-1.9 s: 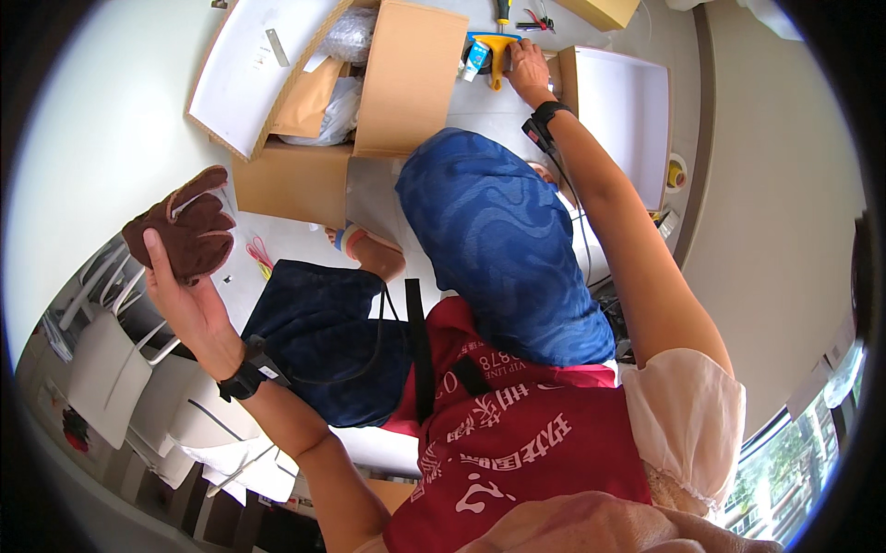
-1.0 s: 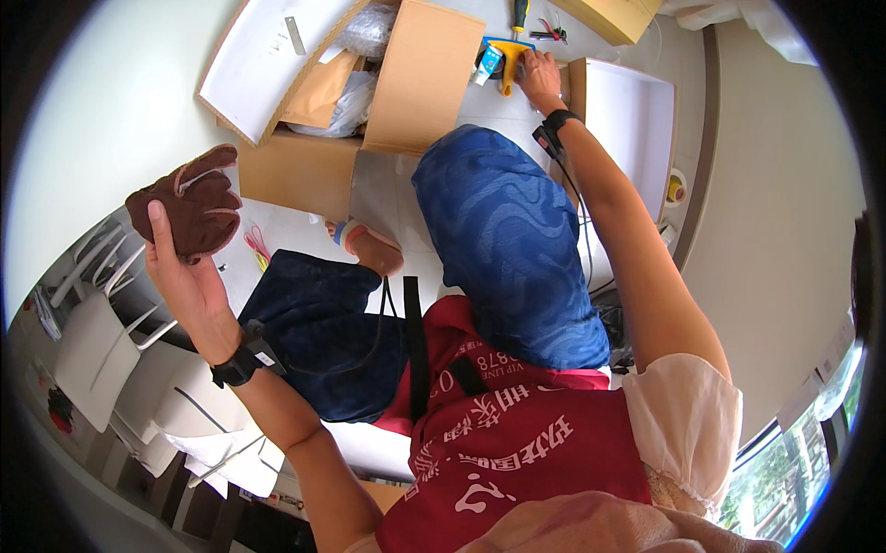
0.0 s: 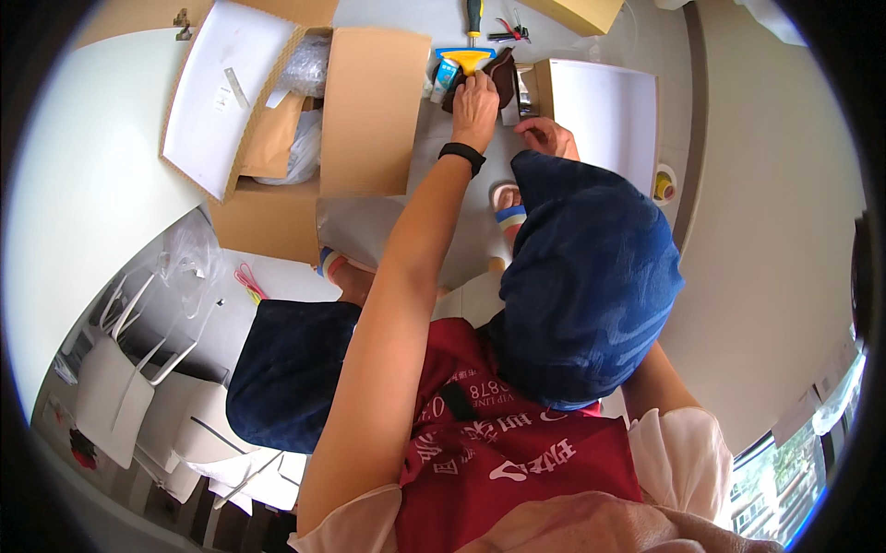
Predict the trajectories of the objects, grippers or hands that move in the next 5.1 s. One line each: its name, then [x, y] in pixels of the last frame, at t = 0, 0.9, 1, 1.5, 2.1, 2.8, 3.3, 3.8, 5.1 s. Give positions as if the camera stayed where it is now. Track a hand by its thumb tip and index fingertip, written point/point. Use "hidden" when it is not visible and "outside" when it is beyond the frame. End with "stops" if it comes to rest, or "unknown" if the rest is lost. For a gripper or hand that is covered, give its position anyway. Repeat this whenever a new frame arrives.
brown cloth: [487, 80] [453, 144] [467, 145] [466, 156] [421, 186] stops
left hand: [488, 95]/[490, 83] [459, 155]/[446, 142] [470, 159]/[474, 141] [474, 158]/[474, 152] [448, 162]/[445, 167] [452, 141]/[456, 162] [450, 142]/[456, 164] [465, 147]/[457, 150] [460, 155]/[454, 156]
right hand: [530, 133]/[523, 125] [525, 126]/[518, 123] [529, 126]/[522, 123] [530, 126]/[523, 122] [497, 142]/[496, 146] [501, 131]/[499, 148] [499, 133]/[498, 154] [505, 129]/[498, 148] [495, 119]/[495, 134]

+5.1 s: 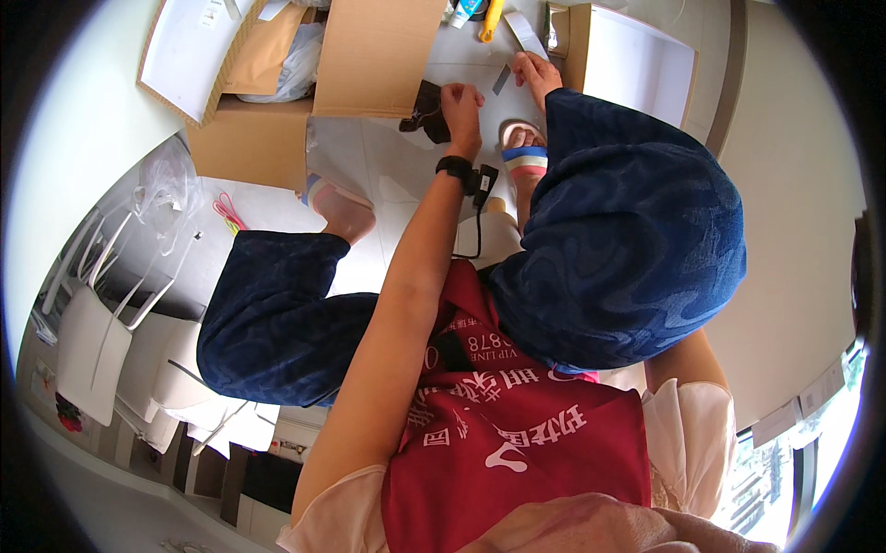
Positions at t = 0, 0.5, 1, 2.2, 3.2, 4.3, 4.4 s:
small metal scraper blade: [501, 79] [501, 78] [499, 75] [499, 75] [499, 82] [476, 80] [476, 80]
left hand: [472, 85]/[465, 86] [480, 83]/[475, 84] [477, 85]/[474, 89] [487, 87]/[477, 80] [500, 78]/[491, 62] [468, 82]/[464, 76] [465, 83]/[464, 76]
right hand: [518, 53]/[515, 69] [511, 59]/[513, 74] [513, 54]/[513, 67] [514, 53]/[513, 56] [523, 64]/[521, 63] [505, 74]/[501, 69] [504, 75]/[500, 71]

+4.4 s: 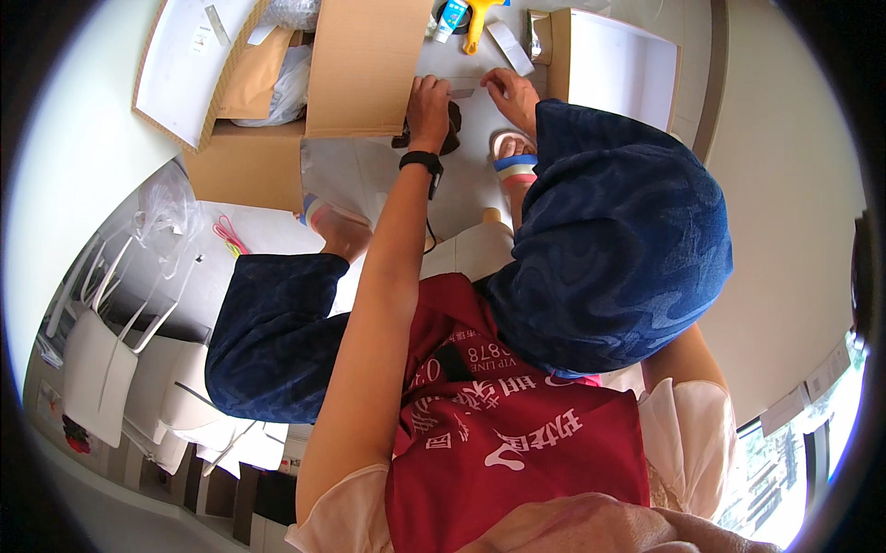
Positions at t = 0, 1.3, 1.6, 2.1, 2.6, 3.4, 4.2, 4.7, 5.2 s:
small metal scraper blade: [461, 93] [218, 19] [283, 29] stops
left hand: [452, 95]/[449, 89] [227, 35]/[217, 41] [207, 48]/[199, 55] [228, 64]/[234, 78] [291, 100]/[310, 99] outside [419, 40]/[436, 47] [392, 48]/[410, 61] [327, 59]/[351, 63]
right hand: [489, 85]/[485, 81] [515, 74]/[511, 72] [515, 84]/[510, 83] [568, 134]/[553, 146] [606, 127]/[591, 134] outside [668, 91]/[650, 94] [597, 31]/[576, 43] outside

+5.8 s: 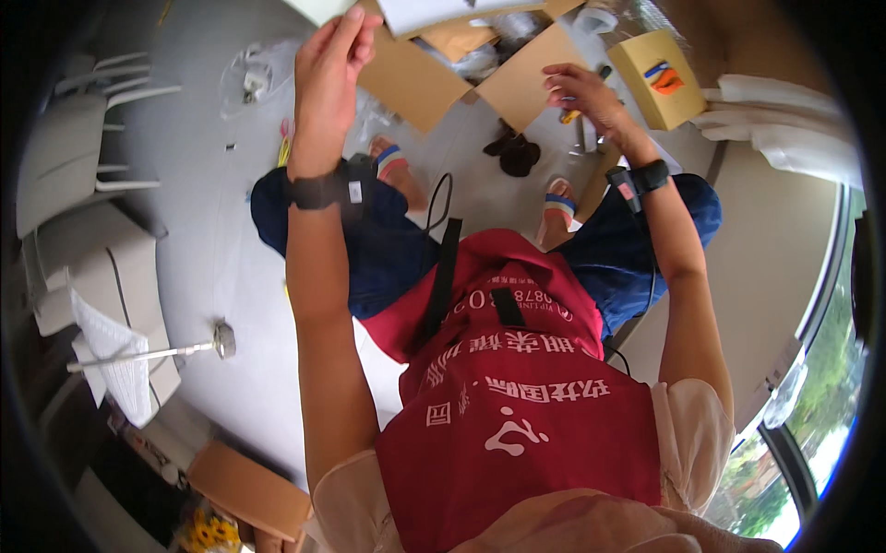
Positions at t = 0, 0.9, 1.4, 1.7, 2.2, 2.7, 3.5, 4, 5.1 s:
left hand: [356, 15]/[376, 20] [286, 30]/[308, 29] [327, 21]/[349, 27] [357, 17]/[379, 26] [408, 16]/[421, 30] [424, 16]/[438, 31] [408, 13]/[426, 25] [410, 14]/[428, 25] [419, 17]/[436, 26]
right hand: [557, 80]/[545, 74] [531, 88]/[521, 86] [504, 148]/[496, 151] [510, 152]/[502, 156] [507, 141]/[495, 144] [510, 142]/[500, 144] [519, 127]/[508, 129] [511, 134]/[503, 138] unknown

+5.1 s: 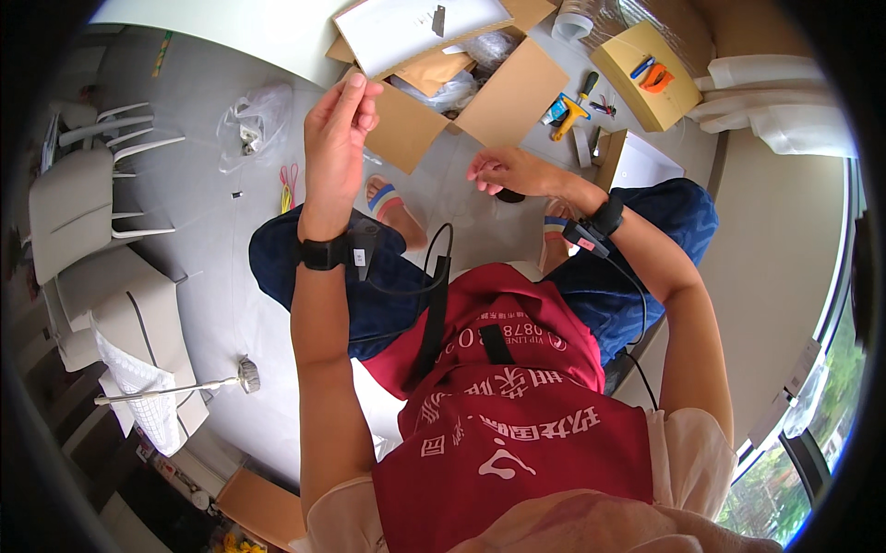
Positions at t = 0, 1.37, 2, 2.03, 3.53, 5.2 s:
left hand: [356, 82]/[376, 86] [257, 100]/[272, 103] [222, 131]/[234, 129] [218, 135]/[229, 133] [215, 111]/[231, 106] [274, 106]/[290, 98]

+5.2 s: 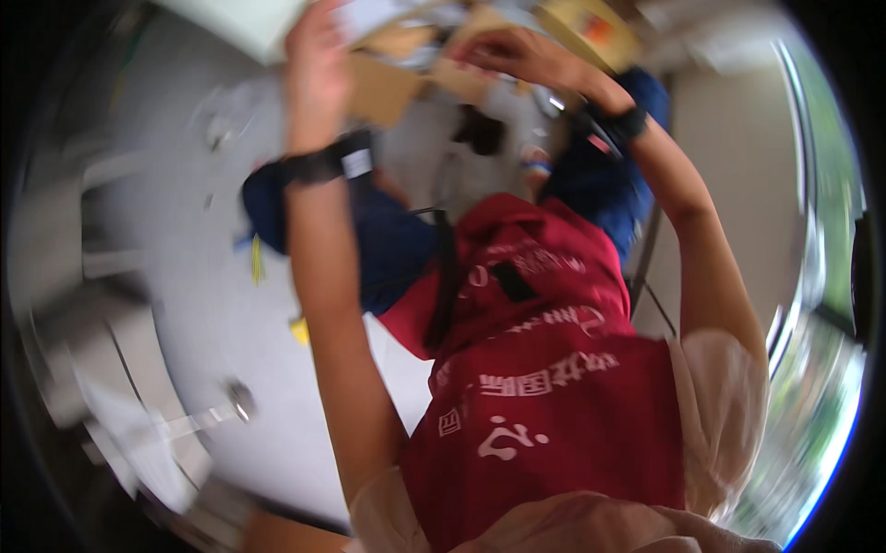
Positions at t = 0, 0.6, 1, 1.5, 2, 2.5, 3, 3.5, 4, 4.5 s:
bundle of multicolored cords: hidden [622, 225] [622, 225] [633, 244] [711, 105] [483, 62] [484, 25] [483, 21] [487, 12] [475, 23]
left hand: [297, 21]/[311, 17] [329, 9]/[338, 17] [362, 27]/[366, 36] [391, 22]/[399, 33] [476, 13]/[481, 25] [470, 51]/[465, 39] [449, 28]/[448, 28] [472, 37]/[454, 22] [464, 29]/[450, 9] [443, 21]/[439, 22]
right hand: [468, 61]/[452, 57] [719, 263]/[714, 250] [624, 224]/[631, 218] [621, 232]/[626, 234] [679, 104]/[684, 81] [469, 69]/[468, 26] [472, 41]/[464, 17] [476, 30]/[461, 12] [466, 38]/[458, 14] [465, 49]/[449, 16]

